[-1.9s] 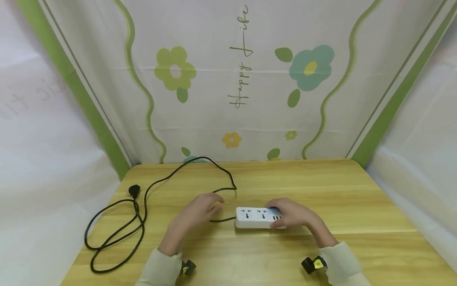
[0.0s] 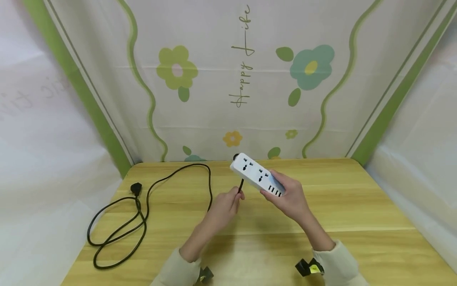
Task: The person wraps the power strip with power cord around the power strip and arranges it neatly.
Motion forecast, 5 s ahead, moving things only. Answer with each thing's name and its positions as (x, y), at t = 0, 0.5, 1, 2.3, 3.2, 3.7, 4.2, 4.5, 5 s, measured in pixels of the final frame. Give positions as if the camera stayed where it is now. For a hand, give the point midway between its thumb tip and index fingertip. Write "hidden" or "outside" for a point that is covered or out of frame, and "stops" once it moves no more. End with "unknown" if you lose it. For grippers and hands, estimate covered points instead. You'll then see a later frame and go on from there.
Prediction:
white power strip with black cord: (258, 176) (268, 174) (270, 170) (248, 204) (253, 193) (260, 176) (264, 174) (263, 177) (249, 194)
left hand: (243, 199) (233, 201) (235, 202) (222, 193) (227, 193) (232, 188) (233, 194) (234, 196) (230, 198)
right hand: (264, 184) (277, 180) (276, 178) (255, 207) (261, 199) (268, 185) (271, 181) (270, 183) (257, 198)

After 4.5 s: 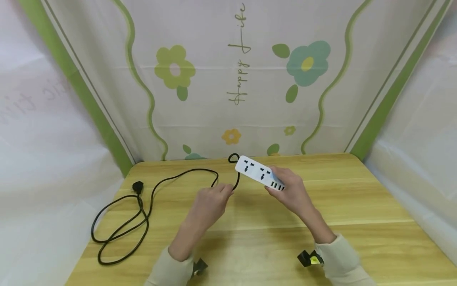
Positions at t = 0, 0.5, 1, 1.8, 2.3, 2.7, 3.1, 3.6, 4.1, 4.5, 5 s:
white power strip with black cord: (261, 173) (246, 191) (244, 210) (262, 178) (269, 165) (265, 167) (257, 177) (248, 190) (243, 202) (244, 205) (253, 188)
left hand: (232, 193) (228, 195) (225, 197) (227, 189) (233, 192) (230, 195) (227, 197) (224, 190) (222, 184) (229, 183) (231, 186)
right hand: (268, 179) (255, 195) (249, 212) (270, 187) (277, 172) (273, 174) (264, 183) (254, 199) (250, 207) (250, 207) (261, 192)

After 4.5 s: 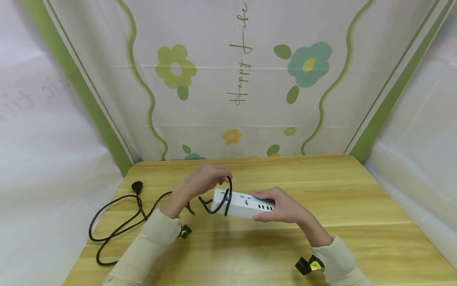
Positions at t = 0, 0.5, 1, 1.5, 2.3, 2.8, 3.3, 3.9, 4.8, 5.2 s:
white power strip with black cord: (244, 205) (254, 188) (269, 168) (273, 167) (251, 184) (240, 202) (241, 206) (254, 189) (277, 162) (273, 166)
left hand: (229, 183) (231, 186) (232, 197) (228, 200) (226, 198) (221, 194) (225, 186) (230, 192) (231, 206) (225, 207)
right hand: (251, 208) (262, 193) (275, 174) (278, 173) (259, 190) (249, 206) (246, 211) (263, 192) (286, 167) (279, 172)

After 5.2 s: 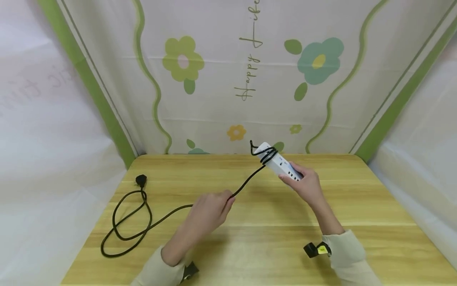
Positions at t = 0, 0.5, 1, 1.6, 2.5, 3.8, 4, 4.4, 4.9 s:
white power strip with black cord: (279, 164) (263, 175) (245, 196) (234, 213) (249, 176) (270, 155) (270, 155) (260, 165) (241, 185)
left hand: (231, 204) (230, 205) (223, 196) (219, 184) unknown
right hand: (285, 170) (270, 181) (251, 201) (242, 216) (257, 180) (275, 160) (276, 161) (267, 171) (250, 189)

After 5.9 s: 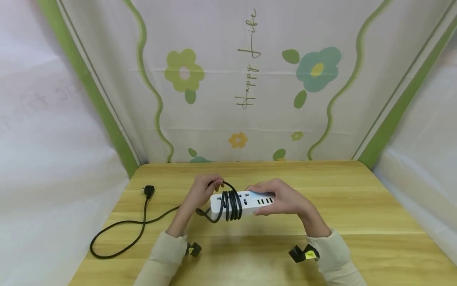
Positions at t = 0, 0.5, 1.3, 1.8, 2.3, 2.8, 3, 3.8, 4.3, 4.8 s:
white power strip with black cord: (243, 202) (249, 185) (266, 161) (265, 162) (248, 179) (235, 205) (234, 215) (250, 187) (260, 165) (279, 152)
left hand: (224, 186) (232, 192) (245, 200) (239, 199) (229, 192) (223, 190) (223, 192) (229, 195) (237, 196) (245, 204)
right hand: (249, 205) (257, 187) (272, 166) (270, 169) (256, 184) (244, 207) (242, 214) (257, 190) (270, 169) (286, 158)

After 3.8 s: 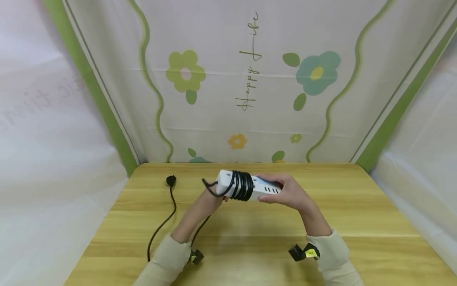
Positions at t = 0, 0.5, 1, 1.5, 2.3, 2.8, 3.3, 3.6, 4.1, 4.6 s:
white power strip with black cord: (249, 187) (260, 166) (278, 152) (274, 156) (240, 182) (231, 213) (234, 219) (241, 209) (240, 205) (245, 192)
left hand: (229, 194) (236, 196) (244, 204) (236, 206) (217, 190) (206, 178) (214, 182) (225, 190) (227, 190) unknown
right hand: (256, 190) (269, 169) (285, 159) (281, 163) (248, 187) (239, 213) (241, 220) (248, 210) (247, 207) (252, 194)

